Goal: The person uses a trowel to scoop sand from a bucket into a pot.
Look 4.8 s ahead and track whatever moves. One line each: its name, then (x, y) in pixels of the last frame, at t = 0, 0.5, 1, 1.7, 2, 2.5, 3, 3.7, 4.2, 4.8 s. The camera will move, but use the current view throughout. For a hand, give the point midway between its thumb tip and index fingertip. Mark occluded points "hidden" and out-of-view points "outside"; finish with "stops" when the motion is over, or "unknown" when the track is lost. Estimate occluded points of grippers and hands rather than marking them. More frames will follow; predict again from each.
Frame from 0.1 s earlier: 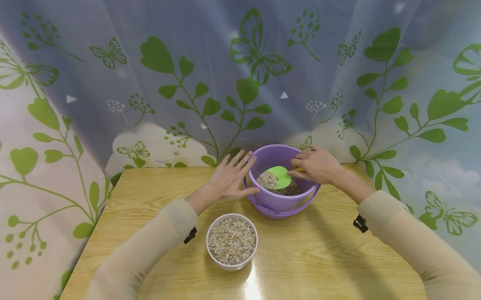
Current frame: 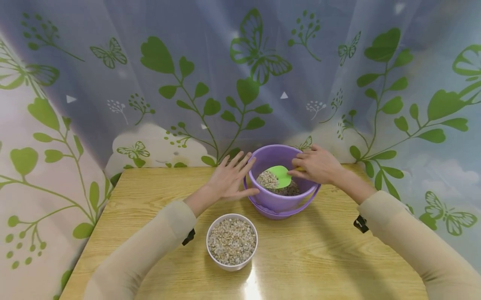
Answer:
green leaf-shaped trowel: (278, 177) (279, 175) (279, 174) (275, 180) (272, 188) (263, 202) (253, 213) (244, 222) (241, 223) (240, 221)
left hand: (256, 173) (254, 177) (245, 179) (230, 204) (227, 215) (223, 225) stops
right hand: (292, 172) (293, 171) (295, 169) (290, 176) (287, 181) (278, 193) (269, 201) (259, 208) (253, 207) (250, 205)

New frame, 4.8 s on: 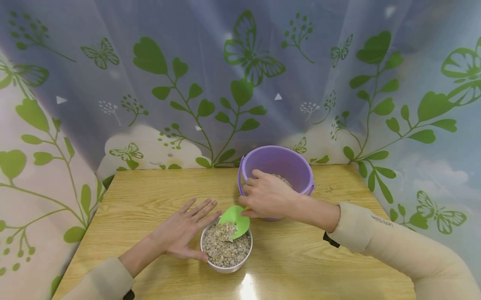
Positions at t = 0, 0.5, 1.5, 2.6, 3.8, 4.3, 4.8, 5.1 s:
green leaf-shaped trowel: (234, 223) (234, 222) (246, 215) (276, 169) (281, 172) (282, 175) (280, 179) (279, 179)
left hand: (218, 229) (217, 228) (219, 223) (241, 189) (252, 178) stops
right hand: (245, 206) (244, 204) (261, 198) (290, 159) (287, 163) (286, 165) (284, 168) (284, 169)

